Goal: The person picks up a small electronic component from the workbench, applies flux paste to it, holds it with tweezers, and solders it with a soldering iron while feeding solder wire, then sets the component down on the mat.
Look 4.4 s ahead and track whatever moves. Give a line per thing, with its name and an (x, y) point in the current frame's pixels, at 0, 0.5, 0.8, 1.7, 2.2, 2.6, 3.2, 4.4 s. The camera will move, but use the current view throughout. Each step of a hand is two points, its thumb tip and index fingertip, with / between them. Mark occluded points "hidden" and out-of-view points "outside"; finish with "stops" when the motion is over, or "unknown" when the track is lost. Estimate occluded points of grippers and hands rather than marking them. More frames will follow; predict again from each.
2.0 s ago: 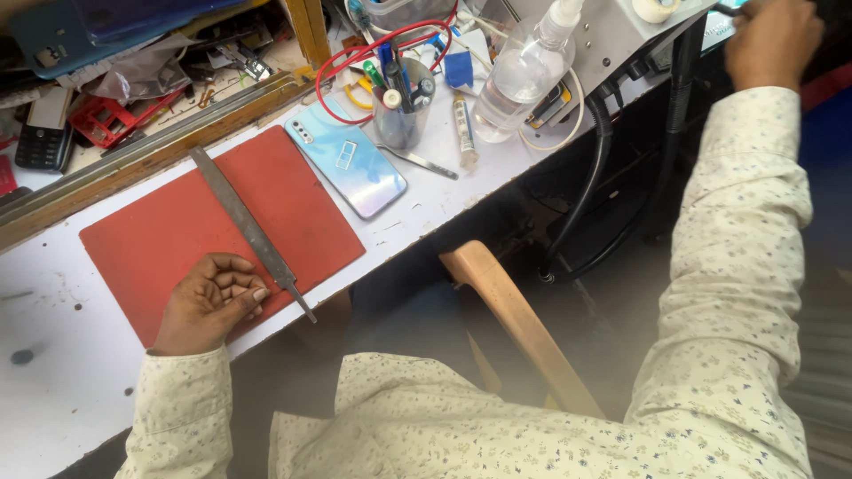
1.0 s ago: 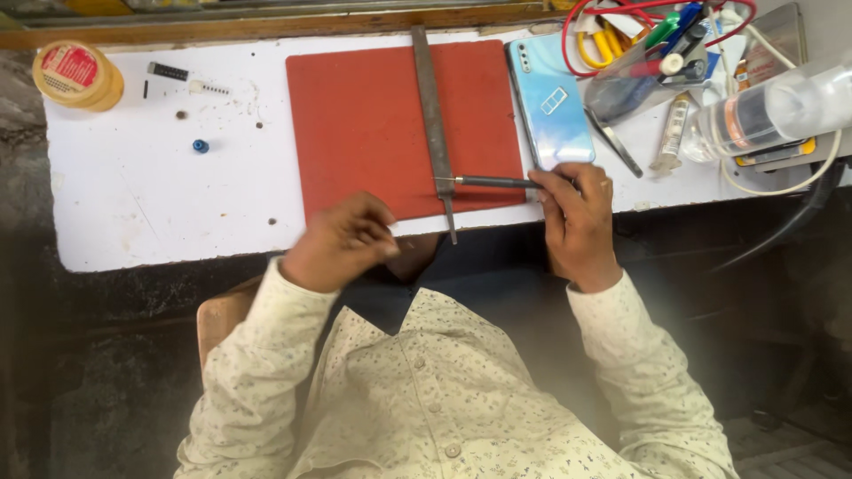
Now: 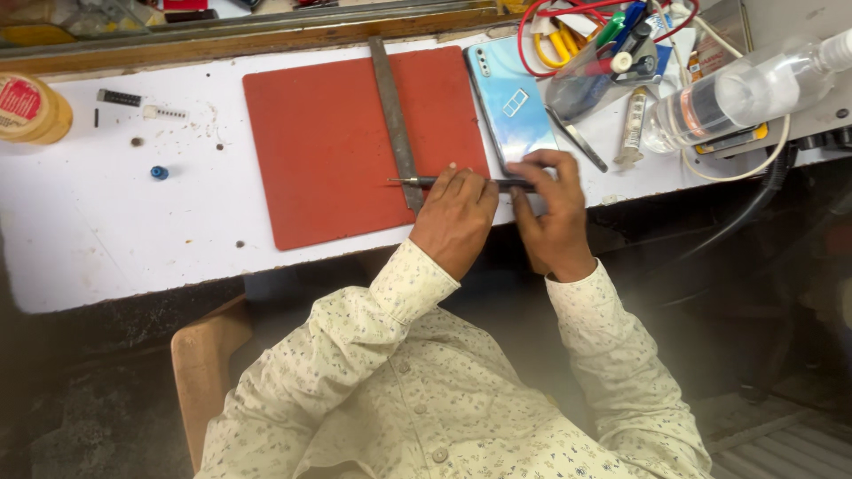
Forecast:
light blue smartphone: (513, 104) (513, 104) (515, 105) (516, 106) (520, 126) stops
left hand: (482, 207)/(490, 183) (478, 212)/(488, 183) (479, 210)/(488, 181) (486, 202)/(481, 180) (482, 207)/(481, 175) (483, 207)/(487, 174) (484, 235)/(502, 202) (402, 240)/(390, 214)
right hand: (523, 188)/(519, 163) (527, 166)/(551, 134) (500, 167)/(539, 109) (492, 168)/(555, 97) (502, 182)/(559, 112) (524, 169)/(564, 125) (534, 182)/(549, 162) (416, 233)/(415, 234)

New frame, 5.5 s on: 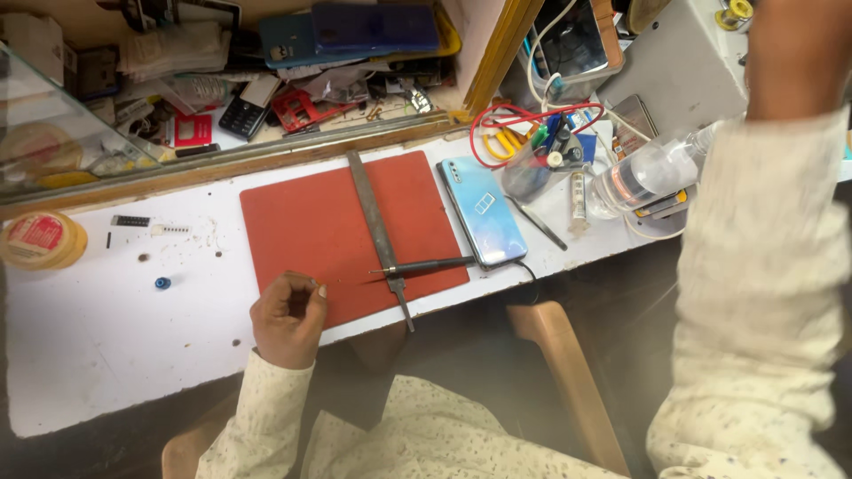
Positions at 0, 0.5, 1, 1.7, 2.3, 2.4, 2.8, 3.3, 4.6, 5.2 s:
metal tweezers: (538, 224) (538, 224) (538, 224) (540, 209) (514, 242) (491, 249) (428, 260) (422, 259) (420, 263) (416, 263)
small orange flex cable component: (321, 289) (323, 292) (323, 281) (362, 262) (367, 262) stops
left hand: (317, 289)/(313, 295) (319, 293)/(314, 296) (315, 287)/(310, 290) (361, 267)/(357, 277) stops

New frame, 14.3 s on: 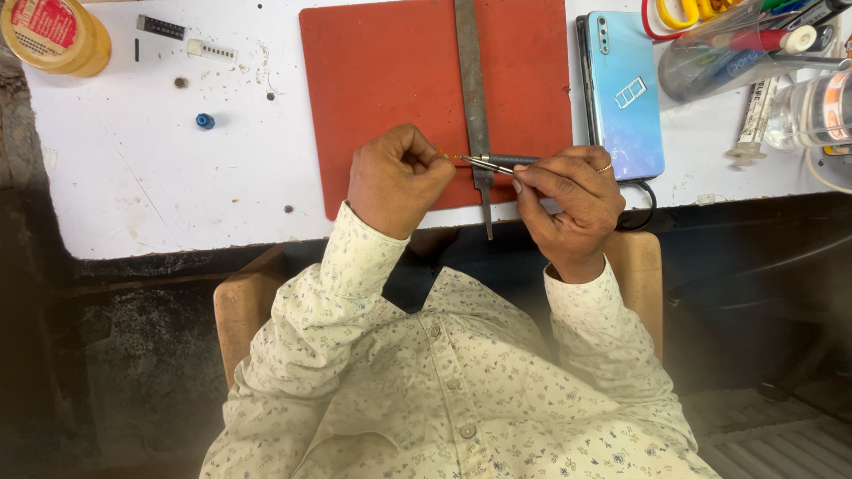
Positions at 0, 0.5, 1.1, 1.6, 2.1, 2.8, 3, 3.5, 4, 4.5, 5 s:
metal tweezers: (511, 170) (511, 170) (511, 170) (511, 171) (513, 171) (509, 171) (509, 171) (516, 172) (531, 176) stops
right hand: (521, 173)/(521, 170) (522, 173)/(521, 171) (522, 173)/(520, 171) (521, 174)/(521, 171) (522, 173)/(524, 172) (522, 175)/(519, 172) (522, 176)/(518, 173) (523, 175)/(522, 174) (539, 180)/(545, 176) (545, 187)/(552, 186) (540, 188)/(545, 185)

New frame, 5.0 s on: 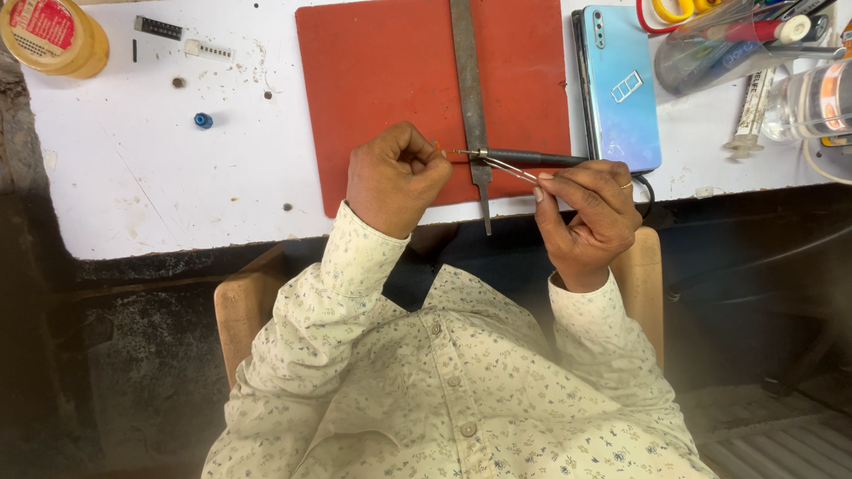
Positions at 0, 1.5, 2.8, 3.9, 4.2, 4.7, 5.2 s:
right hand: (537, 183)/(543, 179) (549, 179)/(562, 172) (551, 184)/(563, 178) (550, 184)/(562, 177) (549, 185)/(562, 178) (548, 184)/(560, 179) (541, 185)/(551, 179)

